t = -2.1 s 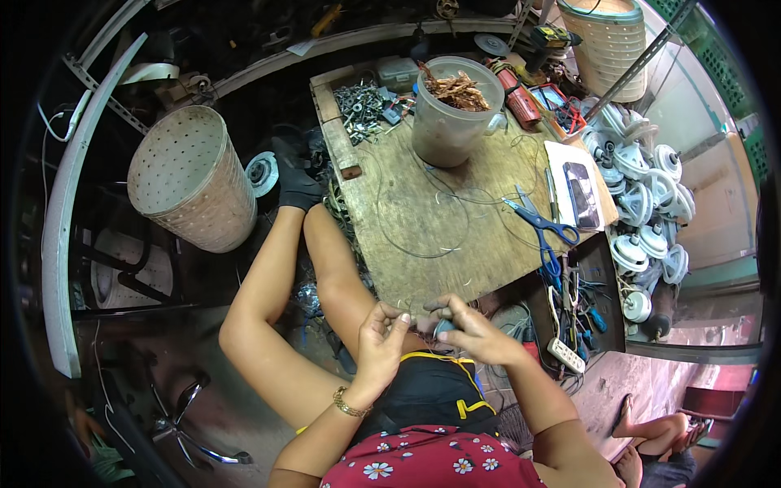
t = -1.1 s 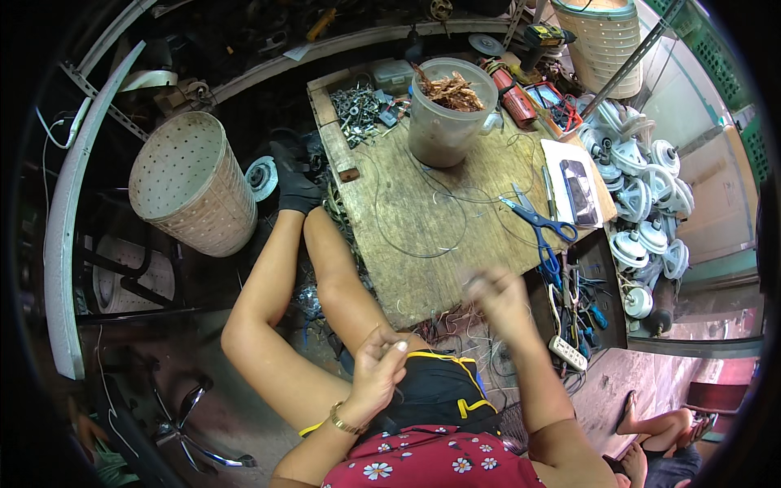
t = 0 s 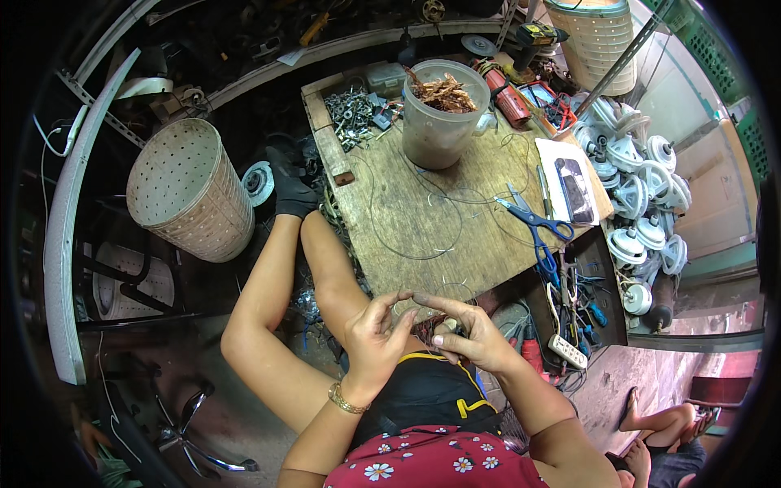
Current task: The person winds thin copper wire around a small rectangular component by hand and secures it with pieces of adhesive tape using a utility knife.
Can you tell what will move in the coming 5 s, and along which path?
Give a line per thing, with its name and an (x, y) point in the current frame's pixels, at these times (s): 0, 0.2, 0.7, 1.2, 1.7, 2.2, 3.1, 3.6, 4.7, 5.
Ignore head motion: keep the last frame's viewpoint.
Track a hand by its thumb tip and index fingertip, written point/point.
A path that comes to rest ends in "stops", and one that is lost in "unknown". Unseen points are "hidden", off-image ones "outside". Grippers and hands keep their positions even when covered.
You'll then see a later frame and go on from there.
red-handled utility knife: (454, 334) (454, 338) (457, 339) (465, 304) (459, 319) (443, 328) (456, 301) (481, 313) (487, 236) (488, 220)
thin copper wire: (410, 301) (414, 305) (424, 309) (417, 302) (417, 315) (411, 311) (403, 313) (416, 335) (320, 309) (319, 283)
left hand: (411, 310)/(404, 295) (413, 310)/(408, 299) (419, 307)/(416, 300) (406, 309)/(406, 310) (413, 314)/(405, 312) (404, 315)/(399, 312) (397, 322)/(395, 308) (390, 343)/(393, 340) (316, 314)/(309, 321) (326, 292)/(326, 295)
right hand: (433, 340)/(421, 297) (429, 346)/(418, 303) (432, 350)/(424, 306) (434, 304)/(428, 297) (424, 308)/(423, 312) (419, 303)/(419, 309) (440, 309)/(424, 294) (459, 336)/(451, 324) (513, 278)/(496, 248) (488, 236)/(480, 197)

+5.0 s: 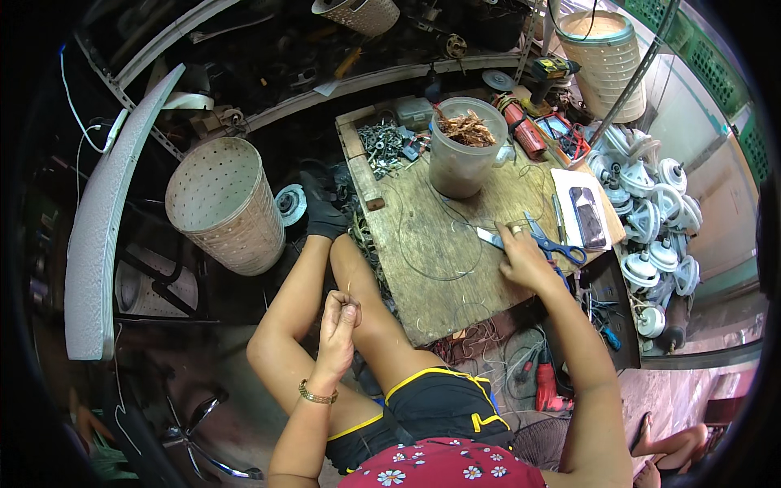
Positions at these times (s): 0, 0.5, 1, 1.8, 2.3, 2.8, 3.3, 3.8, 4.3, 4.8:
thin copper wire: (349, 296) (403, 292) (395, 299) hidden hidden hidden hidden hidden hidden hidden
left hand: (355, 305)/(355, 308) (390, 295)/(392, 298) (381, 285)/(379, 277) (381, 283)/(382, 252) (376, 280)/(395, 257) (389, 282)/(393, 266) unknown
right hand: (504, 260)/(497, 224) (411, 290)/(411, 283) (410, 308)/(412, 298) (407, 265)/(390, 245) (386, 276)/(383, 229) (418, 232)/(406, 207) (353, 352)/(331, 292) (398, 278)/(395, 238) (410, 286)/(406, 241) (429, 220)/(445, 184)

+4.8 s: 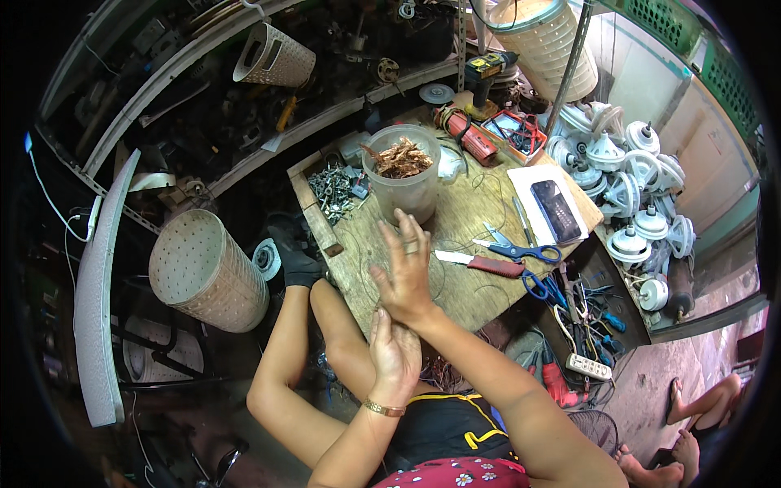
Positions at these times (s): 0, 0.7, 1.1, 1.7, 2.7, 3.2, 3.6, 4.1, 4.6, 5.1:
red-handled utility knife: (481, 262) (481, 262) (481, 262) (458, 263) (423, 328) (442, 353) (412, 383) (412, 386) (419, 382) (424, 383)
thin dark insulated wire: hidden (460, 218) (435, 258) (418, 346) (406, 363) (408, 371) (399, 384) (396, 392) (402, 392) (408, 395)
left hand: (374, 307)/(386, 289) (433, 208)/(423, 182) (425, 274)/(438, 270) (407, 358)/(414, 360) (398, 368)/(406, 373) (397, 374)/(405, 379) (390, 379)/(398, 381) (394, 388)/(401, 389) (397, 393)/(403, 396) (403, 398)/(409, 404)
right hand: (374, 262)/(386, 222) (468, 187)/(466, 182) (460, 217)/(453, 209) (442, 255)/(447, 249) (417, 328)/(414, 317) (434, 350)/(433, 344) (404, 381)/(401, 369) (401, 385)/(401, 380) (410, 381)/(407, 378) (414, 382)/(412, 380)

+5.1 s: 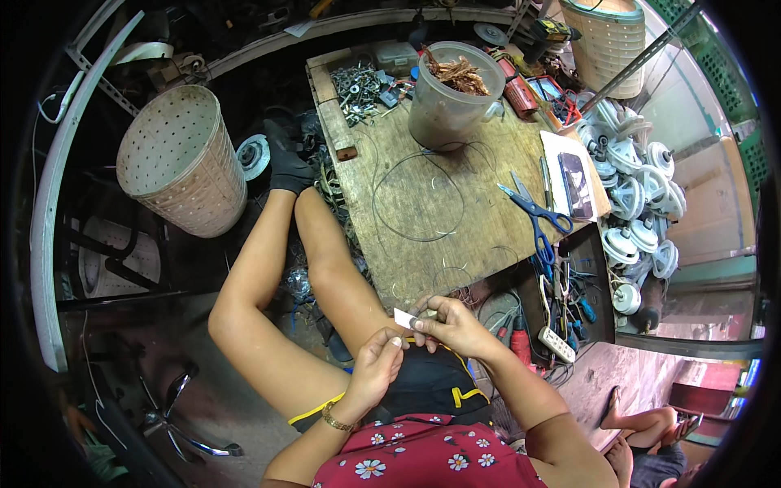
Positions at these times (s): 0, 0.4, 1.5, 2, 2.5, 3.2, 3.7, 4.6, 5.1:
red-handled utility knife: (419, 325) (417, 328) (425, 325) (429, 325) (460, 319) (437, 335) stops
right hand: (414, 323)/(411, 319) (413, 327)/(410, 324) (421, 323)/(418, 323) (425, 320)/(421, 318) (452, 299)/(446, 293) (418, 322)/(415, 318) stops

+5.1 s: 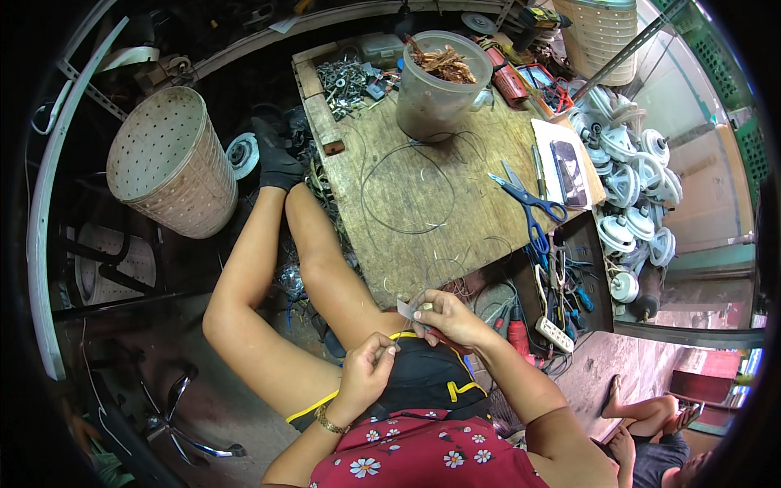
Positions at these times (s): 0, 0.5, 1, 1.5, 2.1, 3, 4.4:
red-handled utility knife: (431, 327) (431, 325) (426, 319) (412, 335) (412, 334) (416, 333) (444, 318)
left hand: (393, 348)/(393, 351) (396, 351)/(401, 355) (393, 341)/(401, 349) (391, 332)/(401, 343) (394, 342)/(398, 345) (392, 352)/(392, 356) (389, 368)/(387, 369)
right hand: (414, 314)/(410, 313) (416, 312)/(412, 312) (417, 314)/(413, 311) (405, 333)/(401, 324) (405, 332)/(404, 327) (409, 330)/(405, 319) (429, 308)/(431, 308)

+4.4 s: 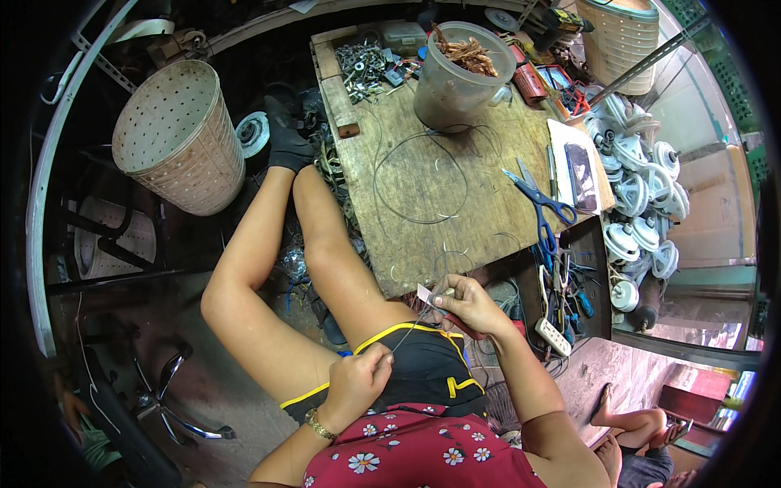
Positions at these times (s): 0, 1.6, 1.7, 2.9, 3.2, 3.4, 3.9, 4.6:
red-handled utility knife: (448, 311) (454, 302) (452, 301) (485, 284) (462, 291) (464, 297) (441, 340) (439, 307)
thin dark insulated wire: (408, 333) (428, 300) (426, 302) (427, 305) (425, 315) (421, 317) (411, 313) (402, 300)
left hand: (389, 358)/(387, 360) (393, 307)/(383, 272) (399, 307)/(392, 279) (409, 322)/(418, 320) (412, 327)/(417, 327) (405, 325)/(407, 323) (411, 319)/(404, 311) (393, 301)/(394, 304)
right hand: (434, 300)/(436, 300) (440, 289)/(440, 285) (438, 291)/(438, 288) (462, 273)/(462, 256) (439, 299)/(443, 295) (435, 302)/(440, 302) (423, 306)/(417, 312) (411, 303)/(412, 295)

